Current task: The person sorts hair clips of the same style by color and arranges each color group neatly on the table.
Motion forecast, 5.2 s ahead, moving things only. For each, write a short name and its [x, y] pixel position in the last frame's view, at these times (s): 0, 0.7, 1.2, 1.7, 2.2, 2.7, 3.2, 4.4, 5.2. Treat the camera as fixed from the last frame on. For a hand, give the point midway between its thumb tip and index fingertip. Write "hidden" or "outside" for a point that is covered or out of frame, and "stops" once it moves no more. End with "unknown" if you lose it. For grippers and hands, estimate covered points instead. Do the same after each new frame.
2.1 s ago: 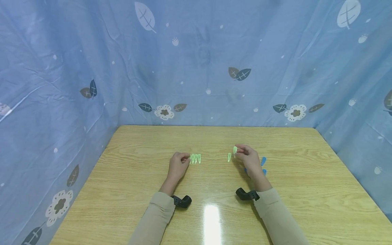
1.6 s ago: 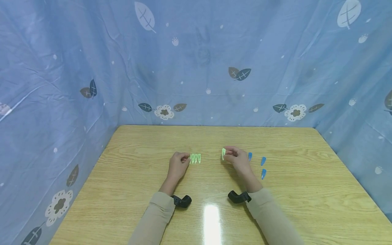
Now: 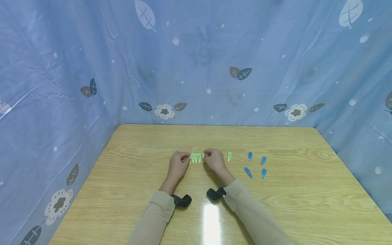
light green snap hair clip: [229, 156] [229, 156] [229, 156] [229, 156] [229, 155] [229, 154] [223, 154] [207, 156] [206, 156]
right hand: [205, 156] [205, 156] [216, 154] [230, 153] [233, 154] [231, 154] [225, 153] [209, 155] [208, 156]

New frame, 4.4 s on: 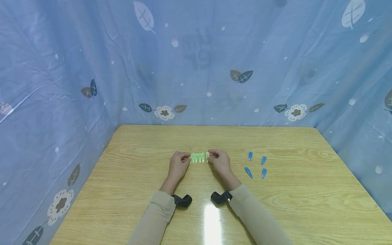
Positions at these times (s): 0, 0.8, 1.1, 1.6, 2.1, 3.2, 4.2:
left hand: [191, 158] [191, 158] [191, 158] [191, 158] [191, 157] [242, 166] [251, 170]
right hand: [209, 156] [208, 156] [208, 157] [208, 155] [212, 152] [265, 165] [267, 172]

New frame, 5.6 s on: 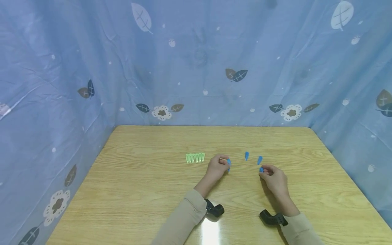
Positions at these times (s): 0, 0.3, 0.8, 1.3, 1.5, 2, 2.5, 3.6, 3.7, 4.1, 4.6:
blue snap hair clip: [228, 165] [216, 164] [190, 165] [187, 168] stops
blue snap hair clip: [261, 171] [261, 171] [262, 171] [261, 171] [261, 171] [262, 171] [248, 171] [192, 169] stops
left hand: [231, 164] [217, 162] [192, 163] [188, 166] [187, 167] [187, 169] stops
right hand: [263, 171] [264, 171] [264, 172] [264, 172] [264, 172] [264, 171] [250, 170] [193, 168] [192, 167] [191, 168] [199, 163]

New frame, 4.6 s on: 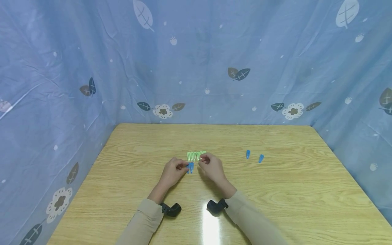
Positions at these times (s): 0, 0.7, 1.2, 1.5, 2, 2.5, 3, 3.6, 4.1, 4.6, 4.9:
blue snap hair clip: [261, 159] [261, 159] [261, 159] [261, 159] [262, 157] [262, 156] [256, 155] [230, 159] [206, 165] [197, 167] [196, 166]
right hand: [200, 161] [239, 154] [263, 154] [266, 156] [266, 157] [266, 156] [260, 153] [232, 158] [208, 165] [199, 166] [197, 166]

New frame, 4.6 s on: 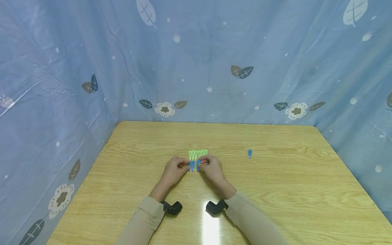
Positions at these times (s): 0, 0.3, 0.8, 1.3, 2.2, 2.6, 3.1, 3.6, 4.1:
blue snap hair clip: [250, 153] [250, 153] [250, 153] [250, 153] [250, 153] [250, 153] [250, 153] [251, 153] [231, 159]
right hand: [200, 164] [198, 165] [198, 165] [199, 164] [231, 153] [249, 152] [255, 153] [252, 153] [233, 158]

